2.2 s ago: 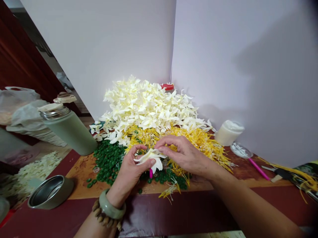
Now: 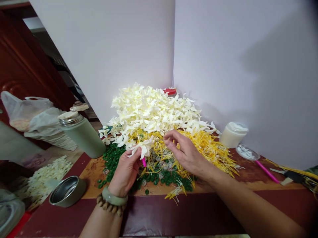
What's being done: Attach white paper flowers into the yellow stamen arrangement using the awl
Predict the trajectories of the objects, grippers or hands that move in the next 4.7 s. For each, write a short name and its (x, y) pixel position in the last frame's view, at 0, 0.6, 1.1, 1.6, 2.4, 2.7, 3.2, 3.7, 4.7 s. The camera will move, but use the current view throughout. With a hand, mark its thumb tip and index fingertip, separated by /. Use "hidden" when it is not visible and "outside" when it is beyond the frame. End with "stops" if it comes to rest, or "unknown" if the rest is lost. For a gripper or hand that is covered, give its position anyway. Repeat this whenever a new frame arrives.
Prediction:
white paper flower: (142, 148) (148, 147) (145, 152) (146, 153) (144, 155) (145, 156) (147, 153) (146, 155) (168, 132)
pink-handled awl: (144, 161) (159, 155) (157, 158) (157, 158) (152, 157) (151, 158) (150, 155) (154, 161) (177, 135)
left hand: (145, 149)/(145, 147) (142, 152)/(144, 145) (142, 149)/(146, 146) (143, 149)/(146, 146) (143, 153)/(145, 150) (144, 153)/(148, 145) (147, 154)/(152, 146) (146, 151)/(149, 151) (136, 158)/(136, 155)
right hand: (166, 143)/(163, 144) (158, 156)/(159, 162) (160, 159)/(161, 164) (157, 158)/(157, 163) (157, 160)/(150, 155) (155, 165)/(151, 159) (151, 171)/(146, 163) (148, 173)/(150, 161) (178, 134)/(179, 135)

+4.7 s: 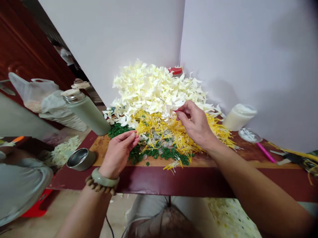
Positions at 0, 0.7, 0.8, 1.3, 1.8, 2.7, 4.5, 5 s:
white paper flower: (169, 110) (167, 114) (165, 114) (168, 109) (156, 123) (154, 126) (155, 129) (155, 129)
pink-handled awl: (178, 113) (176, 114) (176, 112) (179, 110) (164, 124) (162, 128) hidden hidden
small green plastic flower cap: (148, 163) (148, 163) (147, 158) (142, 136) (139, 116) (142, 119) hidden hidden
left hand: (137, 134)/(137, 131) (145, 166)/(143, 162) (150, 166)/(149, 163) (147, 119)/(148, 118) (138, 117)/(141, 114) (142, 119)/(145, 117) (150, 122)/(153, 124) (153, 123)/(154, 121)
right hand: (179, 111)/(179, 113) (174, 116)/(175, 117) (175, 115)/(175, 118) (175, 111)/(176, 118) (163, 125)/(158, 125) (162, 130)/(158, 131) unknown

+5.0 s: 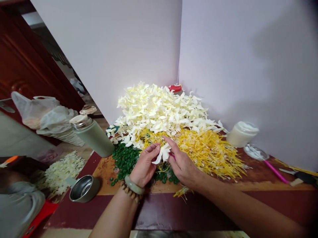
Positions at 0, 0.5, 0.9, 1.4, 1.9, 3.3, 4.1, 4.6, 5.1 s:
white paper flower: (163, 153) (164, 157) (167, 157) (151, 146) (168, 146) (163, 150) (165, 152) (164, 154) (158, 150)
pink-handled awl: hidden hidden hidden (157, 145) (173, 146) hidden (166, 157) (168, 159) (158, 152)
left hand: (161, 147)/(162, 145) (163, 149)/(164, 151) (165, 151)/(165, 152) (152, 145)/(154, 141) (156, 145)/(160, 149) (162, 149)/(163, 153) (165, 148)/(169, 147) (168, 152)/(171, 148) (161, 147)/(163, 150)
right hand: (169, 155)/(163, 137) (171, 159)/(159, 148) (169, 158)/(163, 154) (171, 151)/(170, 140) (172, 150)/(170, 151) (166, 161)/(166, 165) (170, 145)/(176, 150) (171, 147)/(169, 149) (173, 146)/(172, 141)

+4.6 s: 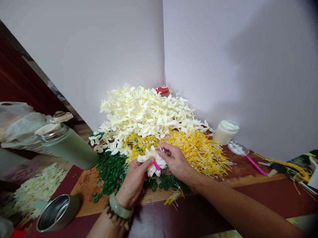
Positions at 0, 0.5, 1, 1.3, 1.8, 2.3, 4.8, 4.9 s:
white paper flower: (152, 161) (145, 156) (144, 152) (149, 154) (147, 153) (150, 155) (150, 159) (143, 152)
pink-handled awl: (157, 165) (145, 159) (144, 156) (151, 159) (153, 160) hidden hidden hidden
left hand: (156, 158)/(159, 153) (148, 154)/(151, 157) (146, 152)/(150, 149) (150, 153)/(155, 150) (151, 154)/(154, 148) (151, 154)/(158, 155) (142, 151)/(145, 149) (144, 154)/(145, 152)
right hand: (159, 152)/(157, 154) (161, 151)/(159, 146) (149, 161)/(150, 166) (150, 165)/(152, 167) (151, 162)/(160, 170) (154, 163)/(151, 164) unknown

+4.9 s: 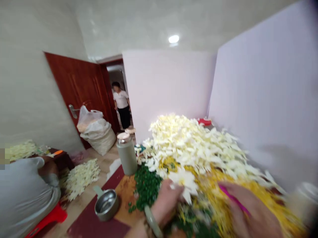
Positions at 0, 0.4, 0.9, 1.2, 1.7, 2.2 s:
white paper flower: (183, 182) (175, 174) (185, 181) (189, 185) stops
pink-handled awl: hidden (202, 193) (206, 220) stops
left hand: (185, 185)/(186, 183) (168, 169)/(175, 167) (176, 174)/(187, 174) (195, 196)/(197, 188) (198, 200)/(198, 191) (195, 199)/(195, 193)

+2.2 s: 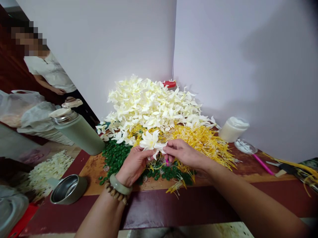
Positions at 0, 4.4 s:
left hand: (157, 151)/(159, 146) (159, 155)/(165, 152)
right hand: (162, 150)/(165, 158) outside

